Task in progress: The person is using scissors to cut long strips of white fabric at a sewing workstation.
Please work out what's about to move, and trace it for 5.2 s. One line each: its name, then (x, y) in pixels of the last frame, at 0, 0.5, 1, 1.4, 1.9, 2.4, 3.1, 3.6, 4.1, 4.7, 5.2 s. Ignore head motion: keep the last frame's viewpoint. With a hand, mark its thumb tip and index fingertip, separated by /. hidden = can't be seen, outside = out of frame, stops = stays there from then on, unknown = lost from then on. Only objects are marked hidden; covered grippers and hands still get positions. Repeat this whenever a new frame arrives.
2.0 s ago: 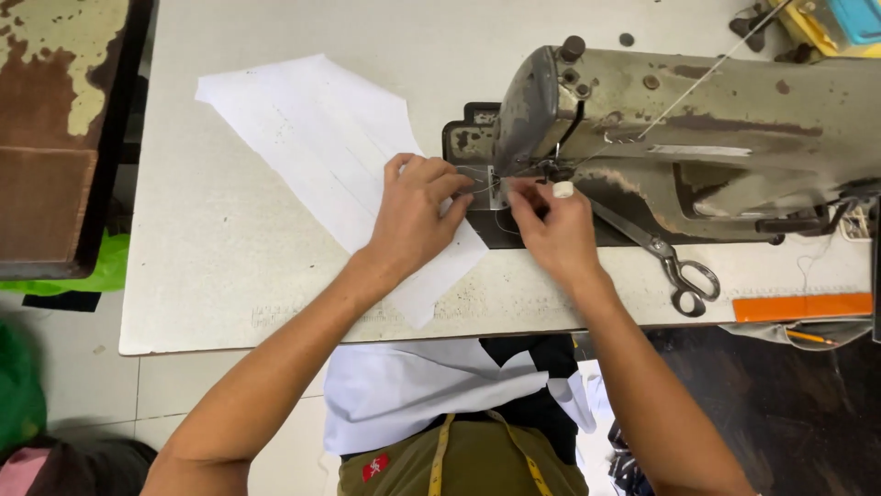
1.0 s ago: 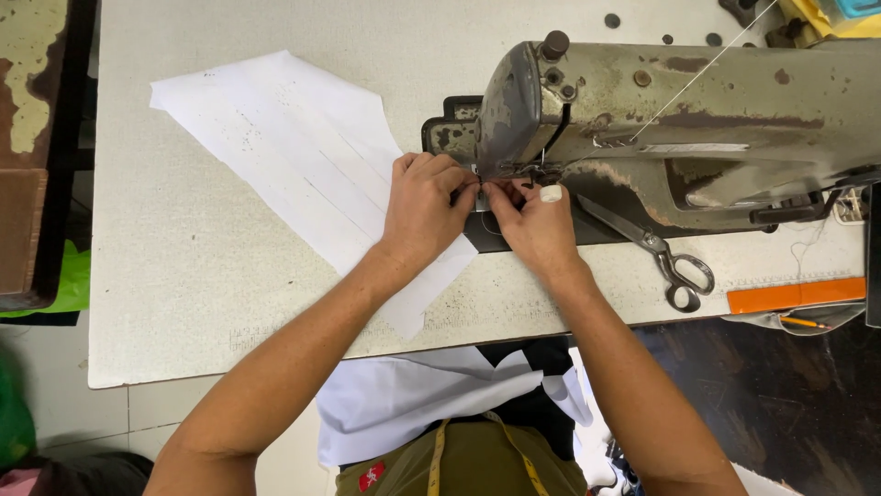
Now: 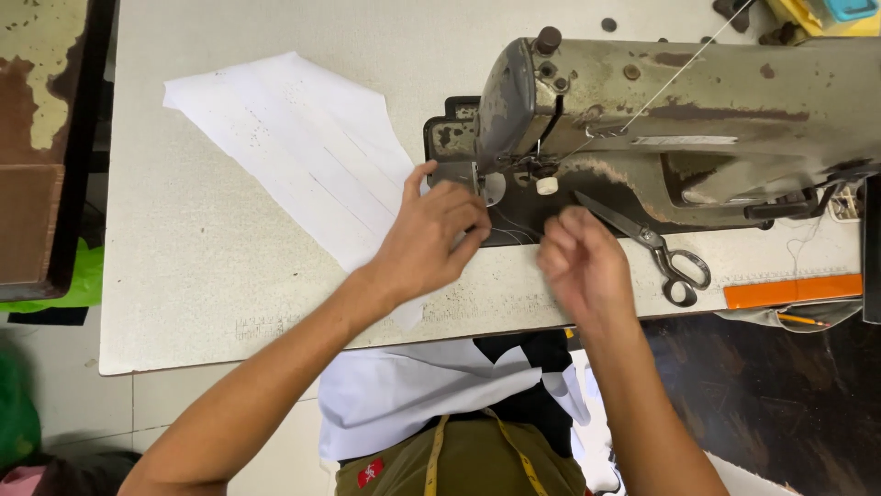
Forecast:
metal tailor's scissors: (650, 240) (650, 240) (607, 270) (580, 259) (635, 230) (649, 226) stops
left hand: (485, 230)/(485, 231) (531, 258)/(523, 256) (508, 243)/(503, 241) (493, 220)/(489, 219) (473, 181)/(471, 181) (474, 190)/(473, 192) outside unknown
right hand: (571, 221)/(570, 225) (587, 262)/(581, 265) (555, 284)/(567, 261) (520, 236)/(528, 234) (570, 182)/(579, 169) (489, 199)/(495, 201) (162, 426)/(80, 363) unknown

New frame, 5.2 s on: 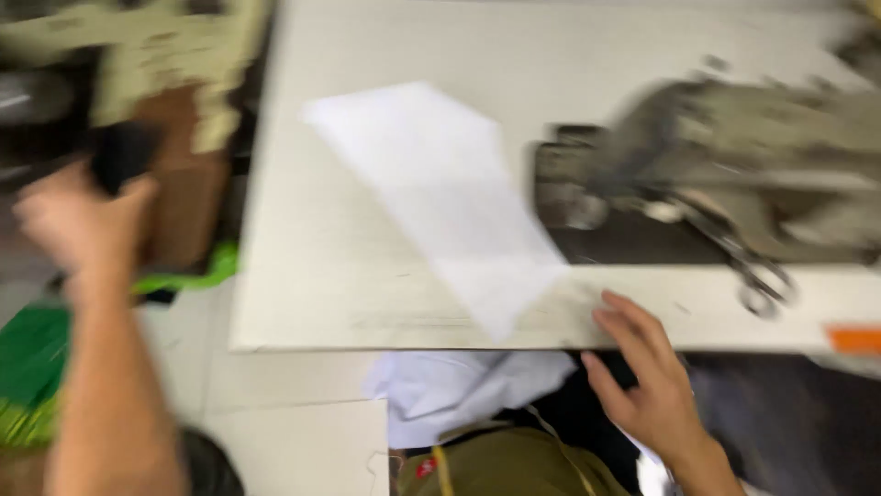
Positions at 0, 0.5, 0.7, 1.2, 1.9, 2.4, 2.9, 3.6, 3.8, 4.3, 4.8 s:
metal tailor's scissors: (734, 251) (734, 251) (734, 251) (734, 251) (735, 259) (670, 281) (733, 254) (725, 229) stops
dark smartphone: (121, 154) (119, 182) (118, 193) stops
left hand: (148, 188)/(92, 168) (256, 126)/(242, 111) (501, 204)/(484, 161) (612, 272)/(632, 264) (614, 242)/(609, 243) (621, 246)/(616, 248) (579, 208)/(578, 211) (575, 206)/(575, 203) stops
right hand: (587, 359)/(595, 317) (653, 269)/(648, 238) (610, 229)/(613, 220) (621, 253)/(616, 256) (692, 233)/(695, 222) (624, 263)/(637, 265) (653, 222)/(658, 215) (605, 216)/(602, 223) (605, 211)/(600, 221) stops

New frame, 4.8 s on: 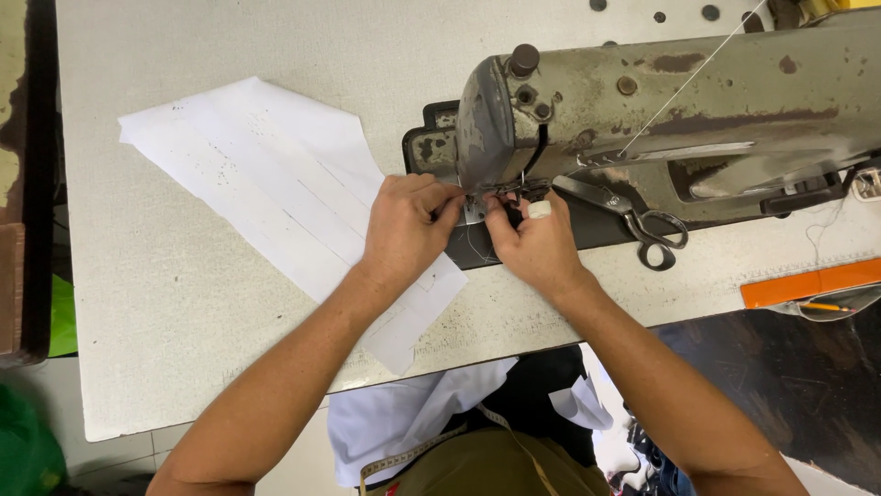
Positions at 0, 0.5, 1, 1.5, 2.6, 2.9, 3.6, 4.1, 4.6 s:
metal tailor's scissors: (619, 205) (619, 205) (619, 205) (619, 205) (623, 224) (618, 298) (470, 396) (472, 396) (458, 391)
white fabric piece with pencil lines: (289, 198) (289, 198) (289, 198) (289, 198) (350, 259) (322, 244) (303, 261) (303, 260) (313, 269)
left hand: (459, 197)/(459, 193) (461, 196)/(460, 195) (462, 198)/(462, 196) (473, 220)/(483, 215) (355, 272)/(311, 209) (330, 272)/(291, 210) (366, 349)/(316, 281) (367, 350)/(314, 279) (383, 367)/(329, 294)
right hand: (492, 197)/(487, 206) (491, 199)/(489, 204) (477, 200)/(483, 211) (517, 214)/(518, 217) (649, 288)/(643, 241) (639, 335)/(633, 290) (509, 457)/(490, 392) (517, 463)/(495, 394) (501, 452)/(484, 390)

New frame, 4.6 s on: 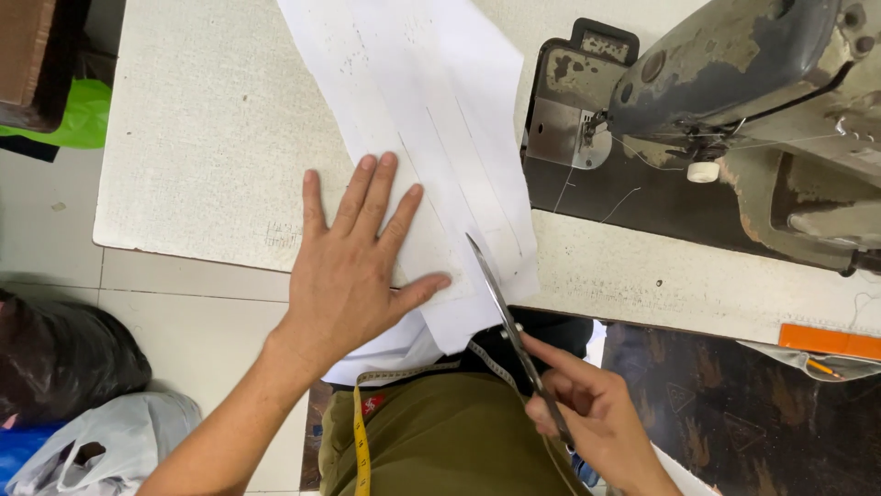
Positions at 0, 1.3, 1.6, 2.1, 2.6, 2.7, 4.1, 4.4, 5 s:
metal tailor's scissors: (511, 328) (469, 254) (460, 242) (437, 199) (411, 134) (410, 129) (414, 82) (605, 301) (669, 310)
white fabric piece with pencil lines: (429, 145) (417, 132) (418, 126) (419, 130) (420, 128) (419, 127) (470, 154) (470, 154) (485, 198)
long white fabric strip: hidden hidden hidden hidden hidden hidden (315, 155) (158, 46) outside
left hand: (450, 278)/(419, 182) (431, 250)/(387, 146) (416, 205)/(382, 118) (410, 193)/(370, 101) (409, 195)/(368, 99) (409, 195)/(367, 99) (319, 81)/(289, 50) outside (449, 226)/(453, 163)
right hand: (534, 397)/(525, 336) (482, 322)/(482, 262) (476, 313)/(478, 253) (451, 265)/(455, 211) (420, 196)/(428, 154) (419, 193)/(425, 149) (437, 152)/(445, 96) (621, 391)/(630, 318) (657, 368)/(685, 311)

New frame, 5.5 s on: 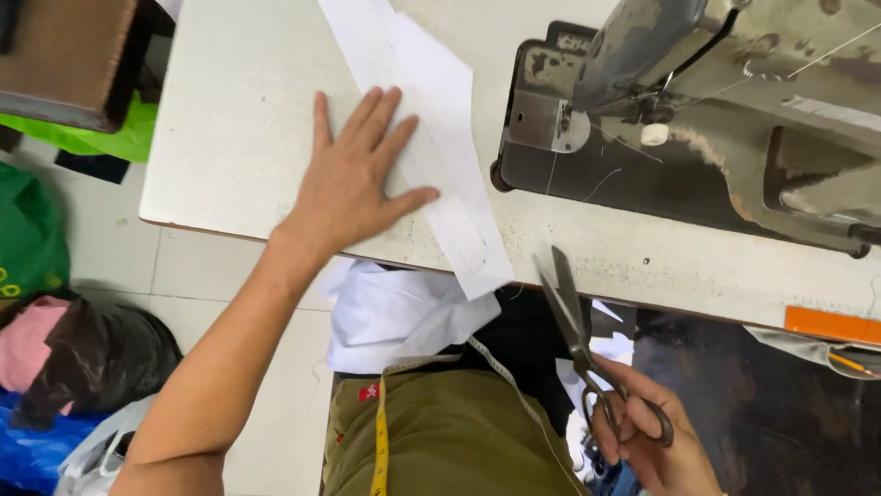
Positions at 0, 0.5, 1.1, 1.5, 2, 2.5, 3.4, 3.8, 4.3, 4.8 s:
metal tailor's scissors: (581, 353) (530, 325) (539, 317) (522, 298) (516, 285) (507, 273) (493, 255) (487, 246) (475, 220) (468, 208)
white fabric piece with pencil lines: (424, 124) (407, 116) (399, 118) (409, 128) (417, 138) (422, 143) (434, 165) (437, 174) (421, 170) (407, 163)
left hand: (438, 184)/(415, 108) (448, 209)/(408, 129) (443, 211)/(405, 131) (448, 226)/(412, 141) (455, 245)/(420, 156) (462, 257)/(422, 167) (446, 225)/(416, 172) (443, 222)/(414, 179) (440, 220)/(410, 172) (430, 204)/(402, 155)
right hand: (629, 395)/(594, 353) (556, 383)/(537, 330) (557, 380)/(554, 324) (533, 364)/(537, 303) (527, 353)/(532, 291) (517, 339)/(521, 281) (501, 320)/(507, 263) (493, 307)/(501, 252) (478, 282)/(487, 228) (471, 272)/(482, 217)

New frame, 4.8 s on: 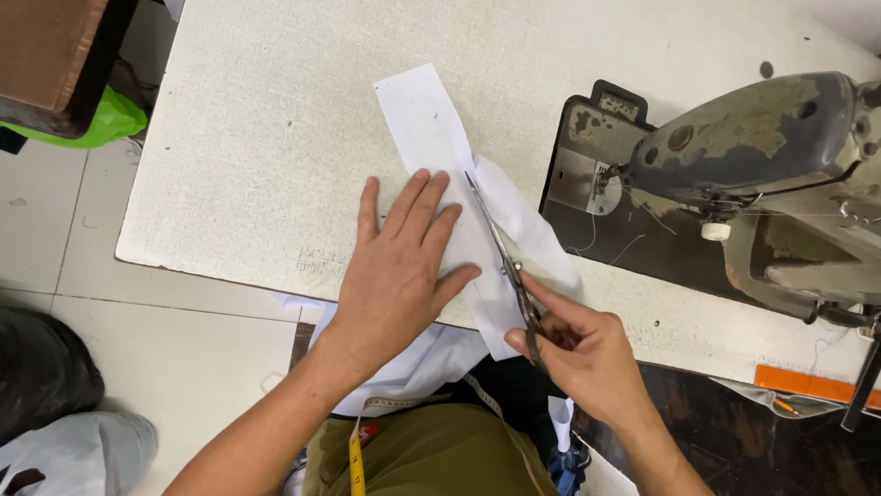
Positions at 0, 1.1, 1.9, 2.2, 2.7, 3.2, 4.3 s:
metal tailor's scissors: (511, 267) (498, 223) (487, 187) (481, 165) (514, 341) (613, 374) (738, 305)
white fabric piece with pencil lines: (461, 220) (461, 218) (462, 220) (466, 225) (325, 128) (495, 173) (496, 182)
white fabric offcut: hidden (519, 163) (519, 163) (519, 163) (503, 301) (449, 406) (449, 406)
left hand: (482, 267)/(454, 211) (485, 272)/(449, 197) (485, 278)/(451, 200) (491, 284)/(456, 203) (336, 74)/(365, 54) (494, 259)/(508, 232) (501, 281)/(485, 191)
right hand: (514, 338)/(522, 277) (496, 290)/(505, 232) (487, 249)/(493, 191) (483, 226)/(486, 170) (537, 408)/(512, 356) (615, 444)/(624, 385) (712, 352)/(734, 322)

